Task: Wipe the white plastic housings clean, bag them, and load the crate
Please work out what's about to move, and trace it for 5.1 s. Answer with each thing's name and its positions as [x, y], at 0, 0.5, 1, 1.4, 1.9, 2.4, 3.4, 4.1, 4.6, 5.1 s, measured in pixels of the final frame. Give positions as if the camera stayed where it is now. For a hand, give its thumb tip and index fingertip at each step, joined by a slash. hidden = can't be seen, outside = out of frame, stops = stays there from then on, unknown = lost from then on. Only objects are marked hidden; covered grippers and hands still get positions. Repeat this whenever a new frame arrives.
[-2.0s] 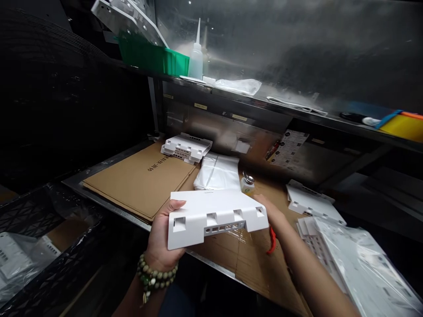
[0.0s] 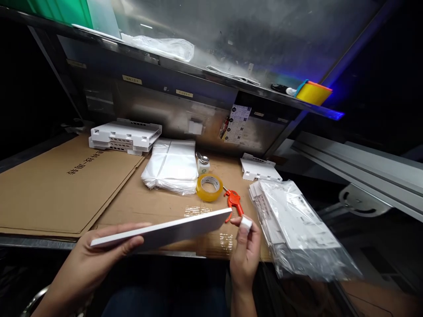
white plastic housing: [167, 232] [173, 233] [147, 222] [152, 225] [138, 200] [157, 209] [162, 215] [163, 222] [159, 224] [158, 225]
small white wipe: [246, 224] [240, 228] [211, 160] [206, 158] [203, 155] [170, 211] [195, 203] [249, 190] [207, 210] [198, 217]
left hand: [146, 232]/[146, 222] [153, 245]/[156, 233] [135, 238]/[139, 223] [135, 245]/[143, 234] [133, 221]/[134, 208] [146, 232]/[156, 219] [152, 237]/[158, 229] [150, 237]/[150, 230] [149, 237]/[151, 232] [149, 238]/[156, 233]
right hand: [243, 228]/[240, 222] [244, 223]/[235, 216] [209, 160]/[209, 159] [205, 157]/[205, 158] [200, 158]/[199, 155] [169, 219]/[164, 213] [192, 204]/[188, 201] [246, 182]/[247, 184] [207, 217]/[206, 207] [196, 223]/[195, 213]

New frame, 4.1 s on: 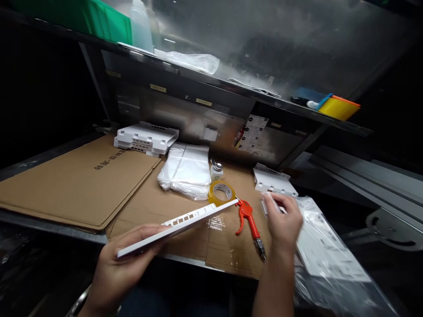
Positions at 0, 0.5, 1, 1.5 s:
white plastic housing: [180, 225] [177, 227] [177, 227] [184, 216]
small white wipe: [266, 202] [225, 219] [216, 225] [221, 232]
left hand: [167, 239]/[168, 231] [167, 239]/[170, 234] [167, 240]/[174, 236] [134, 200]/[163, 196]
right hand: [263, 193]/[264, 195] [226, 226]/[225, 215] [214, 230]/[212, 220] [220, 236]/[221, 225]

